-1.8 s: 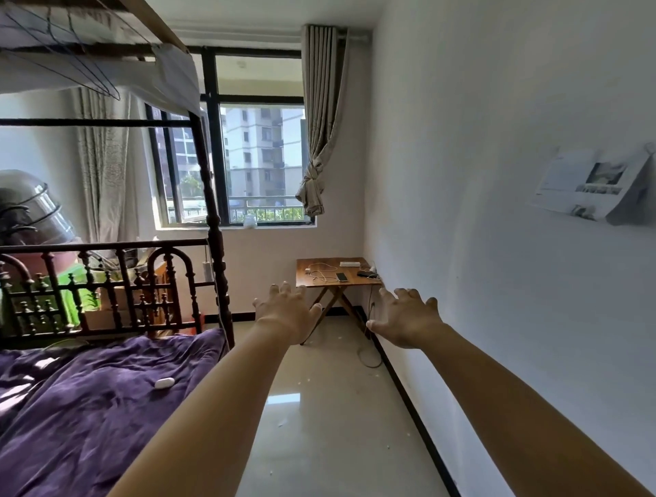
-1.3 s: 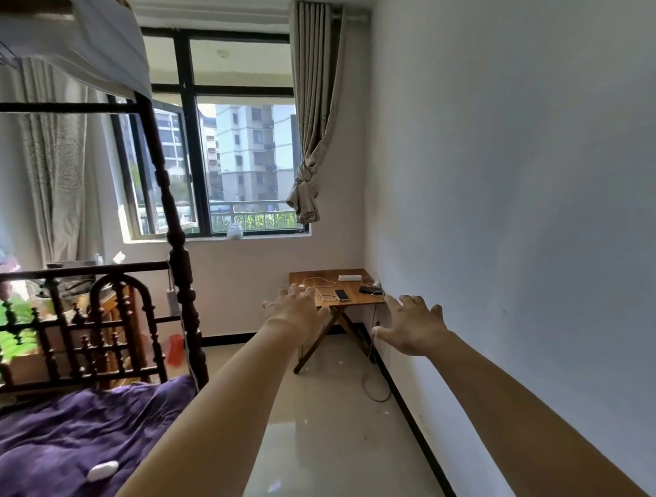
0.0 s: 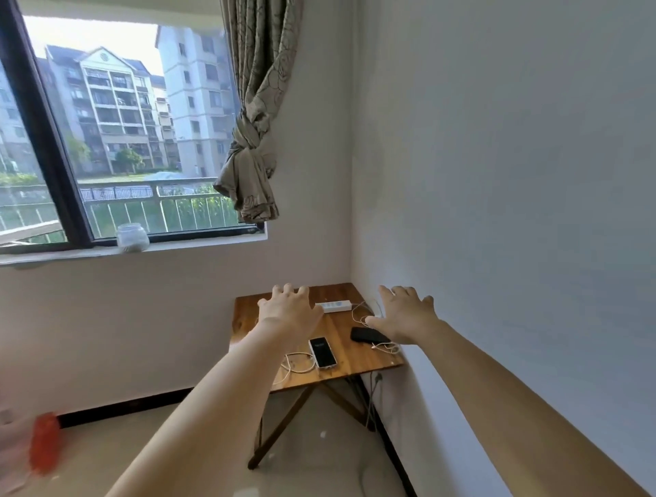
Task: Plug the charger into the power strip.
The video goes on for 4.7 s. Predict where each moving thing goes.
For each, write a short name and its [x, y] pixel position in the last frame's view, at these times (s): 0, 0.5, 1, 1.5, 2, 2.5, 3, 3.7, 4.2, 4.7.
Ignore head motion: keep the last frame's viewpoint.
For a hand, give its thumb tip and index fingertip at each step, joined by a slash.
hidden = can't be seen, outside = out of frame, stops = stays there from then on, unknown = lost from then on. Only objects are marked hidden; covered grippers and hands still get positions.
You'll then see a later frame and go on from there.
small white charger plug: [376, 321] [376, 321] [376, 321] [376, 321] [377, 317] [347, 299] [342, 302] stops
left hand: [320, 302]/[305, 288] [338, 269]/[329, 263] [342, 280]/[336, 277] [335, 308]/[332, 309] [333, 325]/[330, 317] [334, 308]/[335, 303] [329, 311]/[328, 302] stops
right hand: [368, 314]/[380, 282] [365, 281]/[372, 265] [358, 290]/[365, 282] [359, 311]/[366, 309] [376, 322]/[373, 318] [342, 297]/[348, 296] [340, 300]/[342, 299] [332, 295]/[340, 297] stops

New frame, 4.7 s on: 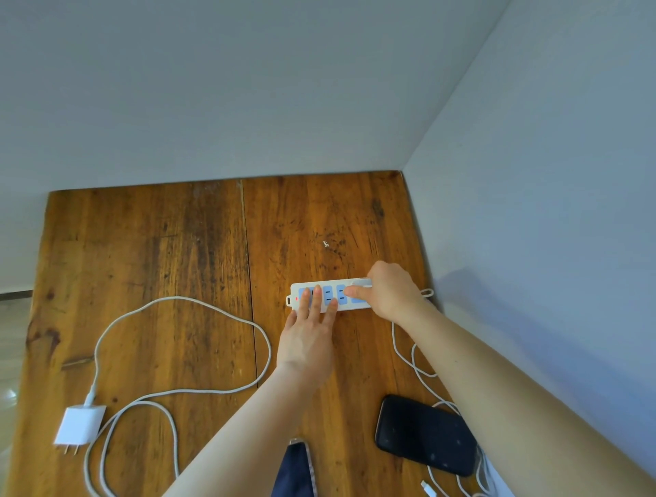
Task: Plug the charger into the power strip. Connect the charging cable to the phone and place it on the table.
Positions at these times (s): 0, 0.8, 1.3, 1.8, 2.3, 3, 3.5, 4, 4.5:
black phone: [425, 434] [425, 434] [425, 434] [425, 434] [432, 433] outside outside outside outside
thin white charging cable: [451, 482] [451, 482] [451, 482] [472, 495] outside outside outside outside outside
left hand: [326, 339]/[332, 290] [319, 337]/[332, 293] [355, 476]/[364, 418] [381, 472]/[374, 415] [428, 459]/[417, 400] outside outside outside outside
right hand: [343, 287]/[366, 284] [355, 286]/[372, 270] [475, 463]/[468, 462] outside outside outside outside outside outside

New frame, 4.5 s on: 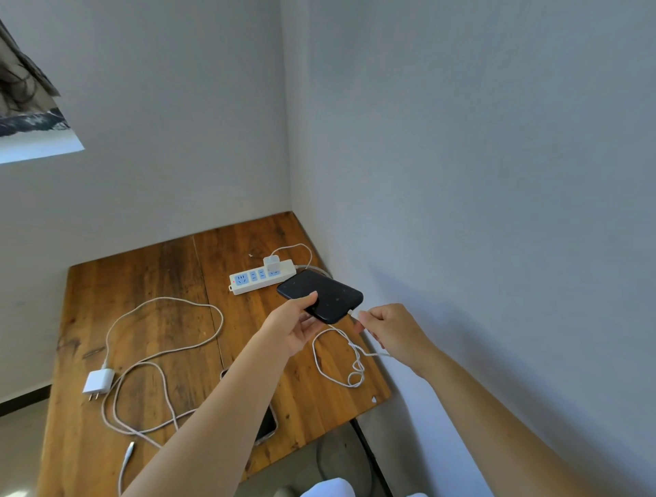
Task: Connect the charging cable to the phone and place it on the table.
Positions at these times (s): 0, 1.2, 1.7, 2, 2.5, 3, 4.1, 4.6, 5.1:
black phone: [321, 295] [322, 303] [320, 309] [318, 310] [318, 308] [317, 306] [316, 306] [298, 316] [290, 326]
thin white charging cable: [356, 364] [358, 364] [358, 366] [357, 366] [356, 364] [356, 363] [355, 358] [337, 350] [334, 338]
left hand: [321, 298]/[312, 299] [326, 310]/[319, 305] [320, 316]/[321, 315] [317, 314]/[317, 313] [315, 312]/[314, 312] [313, 310]/[312, 311] [314, 311]/[312, 313] [298, 322]/[294, 322] [281, 328]/[267, 321]
right hand: [360, 309]/[359, 335] [358, 324]/[374, 352] [357, 329]/[368, 357] [353, 329]/[360, 357] [353, 328]/[360, 354] [352, 327]/[358, 353] [349, 329]/[353, 352] [353, 348]/[349, 348] [334, 364]/[335, 360]

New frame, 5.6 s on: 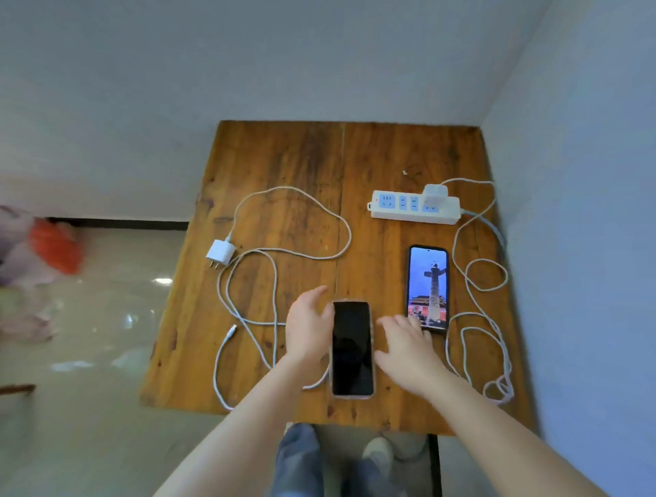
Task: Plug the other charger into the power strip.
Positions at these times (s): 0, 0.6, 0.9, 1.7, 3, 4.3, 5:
large white charger plug: [220, 252] [220, 252] [221, 252] [399, 169] [388, 188] [391, 193] [391, 193]
thick white charging cable: [251, 302] [251, 302] [251, 302] [251, 302] [251, 302] [251, 302] [264, 322]
left hand: [328, 299]/[326, 283] [209, 281]/[202, 260] [207, 276]/[206, 257] [352, 215]/[356, 214] [375, 239]/[386, 203] [224, 314]/[216, 285] [186, 362]/[183, 332]
right hand: [376, 346]/[375, 316] [235, 256]/[213, 229] [226, 252]/[219, 233] [394, 166]/[408, 183] [378, 182]/[384, 187] [270, 288]/[271, 281] [235, 357]/[239, 364]

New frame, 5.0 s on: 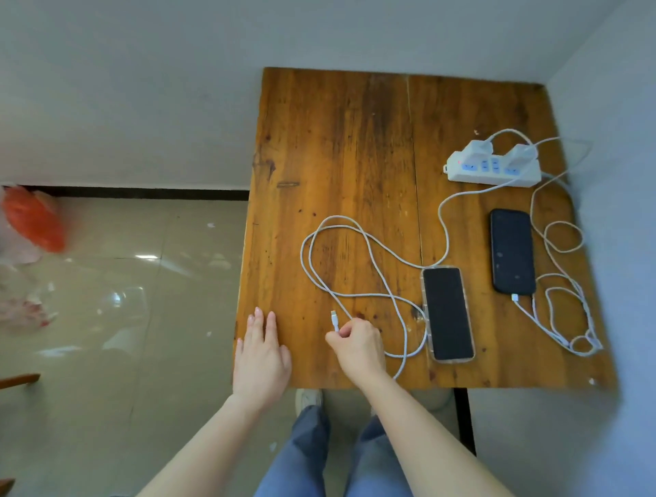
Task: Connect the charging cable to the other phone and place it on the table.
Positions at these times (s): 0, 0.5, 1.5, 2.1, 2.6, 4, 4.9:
thick white charging cable: [359, 292] [381, 309] [431, 325] [443, 343] [426, 328] [417, 312] [411, 314]
phone in clear case: [447, 313] [438, 308] [475, 308] [495, 289] [487, 280] [503, 258] [505, 261]
left hand: [280, 339]/[266, 308] [444, 338]/[434, 309] [516, 333]/[499, 334] [569, 336]/[526, 326] [560, 324]/[526, 318] [544, 299]/[536, 297] [551, 305]/[537, 299]
right hand: [331, 330]/[336, 337] [485, 357]/[482, 369] [606, 385]/[591, 397] outside/[640, 398] [629, 374]/[609, 384] [611, 355]/[599, 356] [597, 366]/[585, 369]

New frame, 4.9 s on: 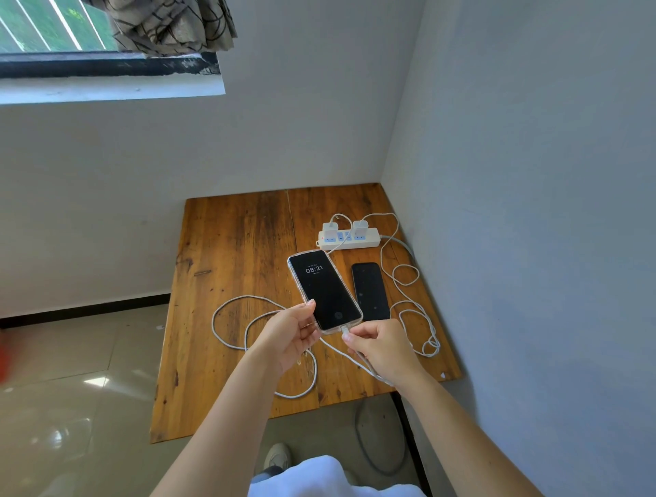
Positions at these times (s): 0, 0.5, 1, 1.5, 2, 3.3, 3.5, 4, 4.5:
thick white charging cable: [252, 329] [253, 330] [254, 330] [253, 330] [252, 328] [294, 339] [288, 336] [280, 336] [279, 336]
phone in clear case: [325, 290] [326, 291] [326, 294] [324, 296] [323, 298] [274, 276] [267, 277] [271, 291] [270, 292]
left hand: [317, 303]/[321, 304] [318, 305]/[322, 306] [320, 308]/[324, 309] [319, 309]/[322, 311] [317, 313]/[320, 313] [265, 288]/[273, 286] [259, 288]/[266, 285] [262, 301]/[263, 301] [257, 308]/[255, 301]
right hand: [343, 331]/[340, 335] [344, 335]/[341, 337] [343, 336]/[341, 341] [341, 339]/[340, 342] [340, 341]/[338, 346] [342, 345]/[341, 346] [328, 344]/[327, 344] [311, 350]/[305, 349] [302, 342]/[298, 346]

